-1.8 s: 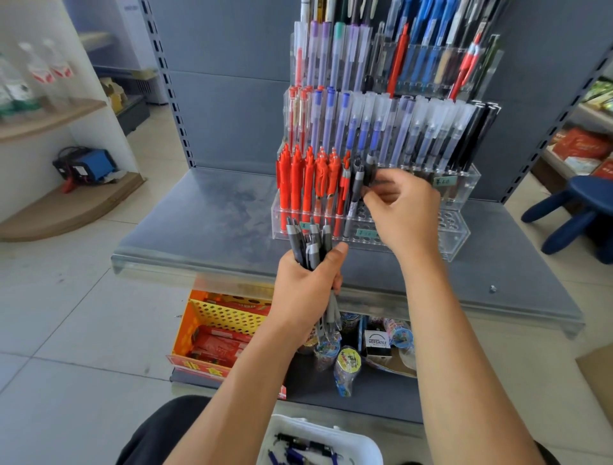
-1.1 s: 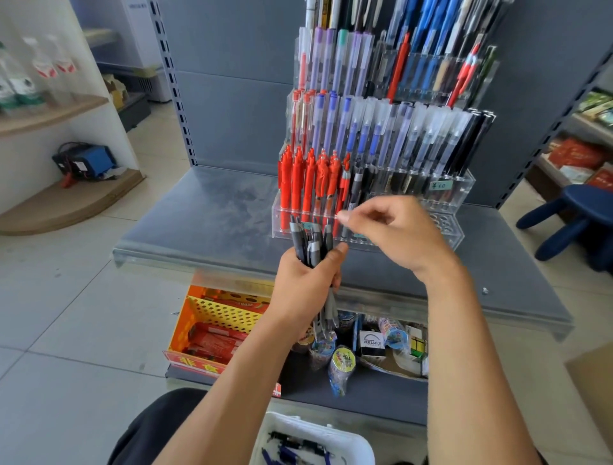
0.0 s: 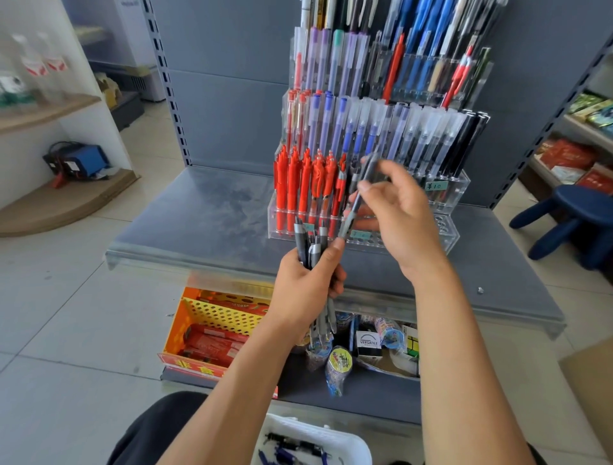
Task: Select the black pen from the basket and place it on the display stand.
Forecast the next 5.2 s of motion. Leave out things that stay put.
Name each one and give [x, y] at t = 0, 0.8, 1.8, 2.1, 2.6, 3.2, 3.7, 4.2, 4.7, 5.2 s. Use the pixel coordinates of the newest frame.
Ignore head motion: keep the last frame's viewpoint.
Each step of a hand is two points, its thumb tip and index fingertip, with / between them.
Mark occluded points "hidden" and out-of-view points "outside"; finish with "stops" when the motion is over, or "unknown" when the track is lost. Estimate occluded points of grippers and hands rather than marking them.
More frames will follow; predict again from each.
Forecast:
black gel pen: hidden [326, 249] [336, 238] [329, 235] [389, 182] [360, 200] [364, 197] stops
black gel pen: hidden hidden hidden hidden hidden [323, 265] [321, 267] [330, 254] [369, 207] [393, 170]
left hand: [339, 241]/[340, 263] [339, 242]/[334, 263] [343, 252]/[334, 271] [340, 247]/[332, 263] [349, 256]/[322, 275] [352, 256]/[324, 276] [358, 263]/[342, 273] [359, 263]/[333, 274] [354, 257]/[330, 271] [339, 244]/[333, 268]
right hand: [361, 183]/[364, 161] [362, 192]/[369, 183] [334, 211]/[333, 215] [326, 231]/[330, 209] [397, 171]/[417, 144] [357, 196]/[368, 169] [320, 248]/[332, 248] [330, 235]/[333, 234] [376, 184]/[374, 167] [401, 163]/[397, 143]

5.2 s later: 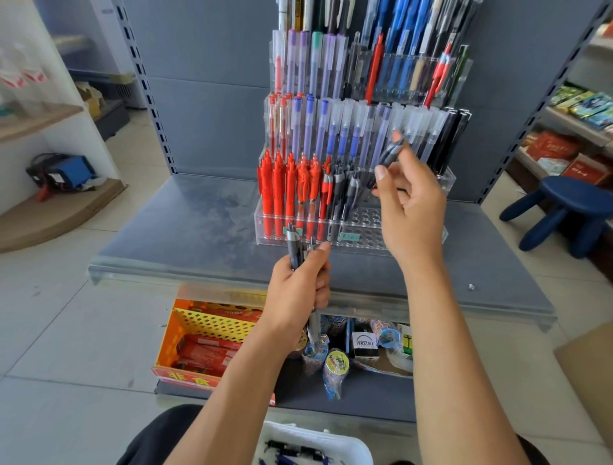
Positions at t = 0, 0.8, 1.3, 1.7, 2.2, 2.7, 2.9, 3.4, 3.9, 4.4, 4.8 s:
bunch of grey-black pens: [306, 285] [308, 286] [311, 286] [317, 287] [311, 286] [311, 285] [311, 285] [312, 286] [314, 284] [320, 290] [319, 294]
black gel pen: [377, 171] [361, 190] hidden hidden hidden hidden hidden hidden hidden hidden hidden
black gel pen: hidden hidden hidden [322, 267] [352, 208] [372, 178] [363, 186] [358, 196] hidden hidden hidden
black gel pen: hidden hidden hidden hidden hidden hidden hidden hidden [304, 252] [318, 261] [341, 223]
left hand: [327, 247]/[322, 272] [326, 245]/[327, 267] [320, 242]/[335, 262] [323, 237]/[343, 252] [321, 235]/[339, 249] [322, 236]/[337, 250] [323, 237]/[337, 250] [322, 238]/[337, 251] [330, 243]/[332, 262] [342, 255]/[331, 268] [345, 258]/[332, 272]
right hand: [384, 163]/[380, 144] [353, 197]/[355, 197] [323, 252]/[314, 243] [319, 264]/[312, 244] [356, 186]/[365, 161] [380, 169]/[399, 142] [368, 180]/[382, 153] [359, 193]/[368, 170] [323, 219]/[330, 225] [319, 238]/[323, 239] [360, 185]/[353, 185]

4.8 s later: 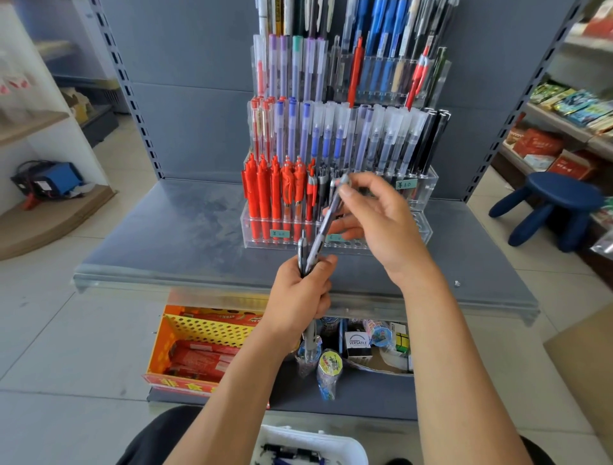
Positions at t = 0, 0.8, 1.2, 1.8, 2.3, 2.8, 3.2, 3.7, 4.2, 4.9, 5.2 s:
black gel pen: [325, 224] [368, 184] [358, 188] [348, 200] [354, 196] stops
black gel pen: hidden hidden hidden [306, 261] [307, 261] [308, 259] [306, 260] [351, 195] [370, 177] [361, 186] [358, 191]
left hand: [331, 259]/[319, 273] [332, 261]/[318, 276] [332, 261]/[317, 276] [333, 261]/[318, 276] [333, 263]/[334, 274] [334, 266]/[329, 272] [331, 259]/[327, 272] [333, 260]/[324, 270] [329, 258]/[329, 274] stops
right hand: [342, 187]/[336, 186] [379, 166]/[383, 147] [367, 170]/[368, 151] [347, 198]/[351, 195] [301, 259]/[317, 261] [311, 255]/[316, 254] [302, 248]/[310, 249] [371, 172]/[375, 174] [383, 164]/[386, 162] [368, 178]/[370, 175] [366, 183]/[366, 175]

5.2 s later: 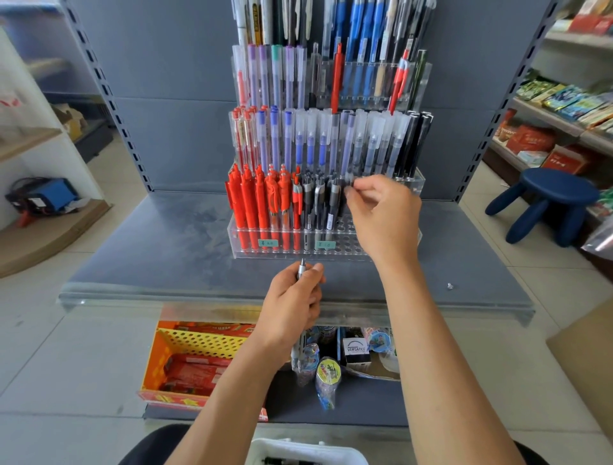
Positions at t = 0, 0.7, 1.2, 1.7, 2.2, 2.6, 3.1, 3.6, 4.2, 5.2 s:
black gel pen: hidden [300, 277] [301, 283] [307, 255] [347, 188] [348, 187] [342, 199] [342, 199] [342, 199] hidden
black gel pen: hidden hidden hidden [302, 317] [302, 313] [302, 314] [302, 314] [302, 308] [315, 253] [345, 207]
left hand: [317, 265]/[319, 284] [314, 265]/[320, 279] [325, 273]/[325, 287] [323, 267]/[317, 277] [330, 272]/[317, 284] [329, 271]/[317, 284] [327, 273]/[321, 280] [337, 286]/[326, 262] [333, 276]/[328, 277] [335, 278]/[330, 278]
right hand: [352, 188]/[352, 181] [284, 251]/[307, 252] [290, 268]/[316, 275] [296, 240]/[308, 232] [351, 176]/[357, 144] [355, 182]/[362, 147] [341, 208]/[358, 166] [288, 279]/[296, 278] [307, 251]/[304, 232] [339, 212]/[360, 166]

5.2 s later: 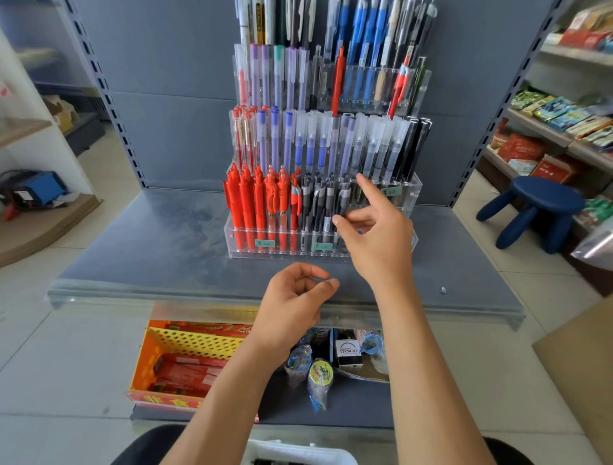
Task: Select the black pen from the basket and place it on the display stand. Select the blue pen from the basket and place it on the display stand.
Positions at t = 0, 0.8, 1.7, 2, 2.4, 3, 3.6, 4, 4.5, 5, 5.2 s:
left hand: [332, 280]/[326, 279] [295, 298]/[304, 301] [244, 456]/[250, 463] outside outside outside outside outside outside outside outside
right hand: [337, 214]/[359, 168] [345, 263]/[343, 247] [308, 434]/[298, 425] outside outside outside outside outside outside outside outside

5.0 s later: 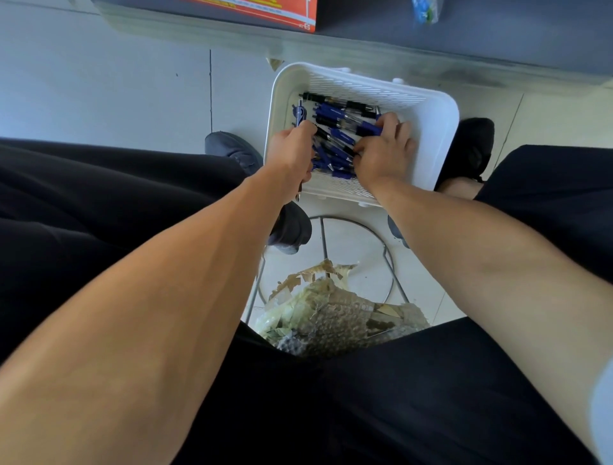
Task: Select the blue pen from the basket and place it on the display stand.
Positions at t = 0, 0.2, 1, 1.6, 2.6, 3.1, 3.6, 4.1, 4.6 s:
bunch of dark pens: [300, 146] [300, 145] [309, 132] [307, 146] [306, 147] [300, 153] [299, 154] [299, 155] [303, 149]
black retractable pen: [334, 143] [337, 145] [315, 117] hidden hidden hidden hidden hidden hidden
black retractable pen: hidden hidden hidden hidden [322, 150] [307, 159] [304, 159] [302, 154] hidden
black retractable pen: hidden hidden hidden hidden hidden hidden hidden [352, 152] [332, 137]
left hand: [311, 135]/[305, 143] [313, 136]/[305, 142] [330, 122]/[323, 135] [315, 150]/[322, 143] [324, 135]/[327, 146] [315, 147]/[313, 154] [314, 152]/[311, 159] [312, 143]/[314, 151] [336, 132]/[319, 147]
right hand: [364, 158]/[356, 157] [355, 165]/[356, 162] [349, 123]/[348, 136] [360, 177]/[361, 161] [338, 156]/[332, 145] [343, 151]/[332, 123] [349, 149]/[346, 135] [353, 153]/[355, 147] [333, 150]/[329, 142]

